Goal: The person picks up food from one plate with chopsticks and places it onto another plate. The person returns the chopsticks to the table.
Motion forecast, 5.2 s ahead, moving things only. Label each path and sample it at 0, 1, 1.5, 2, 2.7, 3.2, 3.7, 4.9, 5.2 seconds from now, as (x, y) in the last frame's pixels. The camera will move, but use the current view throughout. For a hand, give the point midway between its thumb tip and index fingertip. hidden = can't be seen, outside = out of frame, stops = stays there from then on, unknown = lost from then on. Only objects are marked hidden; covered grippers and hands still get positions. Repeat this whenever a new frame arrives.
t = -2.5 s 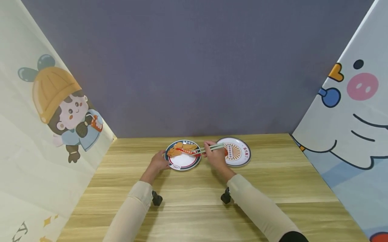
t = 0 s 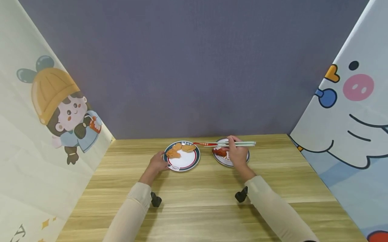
pale green chopsticks: (229, 144) (242, 145) (249, 146) (252, 150) (253, 150) (245, 149) (234, 148) (221, 148) (218, 148)
red and white crab leg: (207, 144) (216, 143) (222, 144) (226, 147) (231, 151) stops
right hand: (231, 138) (243, 138) (250, 140) (255, 143) (255, 144) (246, 142) (235, 141) (222, 142) (219, 141)

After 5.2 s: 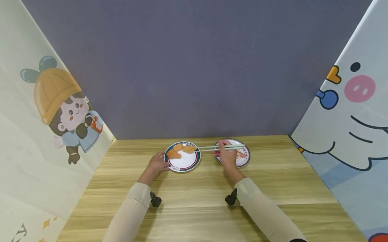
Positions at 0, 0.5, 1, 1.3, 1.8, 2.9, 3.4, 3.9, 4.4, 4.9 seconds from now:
pale green chopsticks: (219, 149) (215, 149) (210, 149) (207, 150) (202, 150) (199, 150) (197, 151) (195, 153) (199, 153) (201, 151)
right hand: (221, 142) (216, 143) (210, 144) (208, 144) (203, 144) (200, 144) (200, 144) (197, 146) (201, 146) (204, 145)

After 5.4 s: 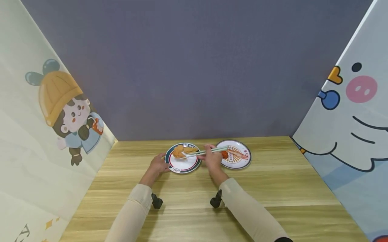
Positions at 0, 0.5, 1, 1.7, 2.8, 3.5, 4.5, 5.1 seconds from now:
pale green chopsticks: (206, 152) (210, 152) (214, 151) (222, 150) (235, 148) (243, 147) (257, 148) (261, 150)
orange-brown fried drumstick: (179, 154) (182, 152) (186, 153) (191, 150) (204, 145) (211, 143) (224, 141) (230, 145)
right hand: (207, 146) (212, 145) (216, 145) (225, 144) (237, 141) (247, 141) (261, 142) (266, 144)

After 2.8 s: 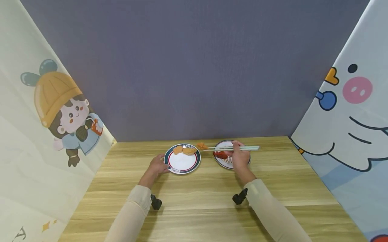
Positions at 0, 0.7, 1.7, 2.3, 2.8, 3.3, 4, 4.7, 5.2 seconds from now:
pale green chopsticks: (233, 149) (241, 148) (254, 148) (258, 151) (256, 148) (245, 147) (231, 147) (222, 145) (215, 145)
orange-brown fried drumstick: (202, 146) (210, 143) (223, 141) (228, 145) (232, 148) stops
right hand: (236, 142) (245, 142) (258, 143) (263, 145) (260, 142) (249, 141) (234, 140) (223, 139) (217, 139)

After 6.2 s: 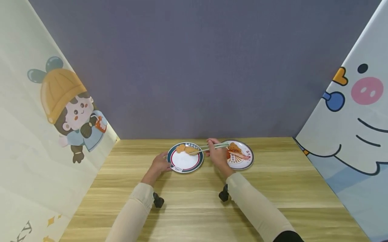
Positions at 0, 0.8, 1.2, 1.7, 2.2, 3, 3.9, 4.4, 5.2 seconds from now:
pale green chopsticks: (210, 147) (210, 148) (212, 148) (215, 147) (220, 147) (229, 148) (238, 148) (243, 148) (253, 152)
golden fried chicken wing: (192, 151) (194, 152) (194, 152) (195, 150) (199, 150) (207, 150) (214, 148) (218, 148) (226, 150)
right hand: (209, 141) (211, 142) (214, 141) (217, 141) (222, 141) (232, 141) (241, 141) (246, 141) (256, 144)

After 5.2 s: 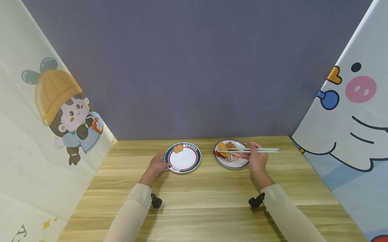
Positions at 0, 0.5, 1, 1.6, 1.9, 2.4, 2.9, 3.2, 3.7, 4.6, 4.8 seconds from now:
pale green chopsticks: (250, 151) (255, 153) (255, 152) (243, 149) (237, 148) (227, 146) (218, 145) (213, 144) (208, 145) (197, 146) (197, 146)
golden fried chicken wing: (224, 150) (227, 157) stops
right hand: (253, 143) (257, 146) (258, 145) (245, 142) (240, 141) (229, 139) (219, 138) (214, 138) (207, 138) (196, 140) (195, 140)

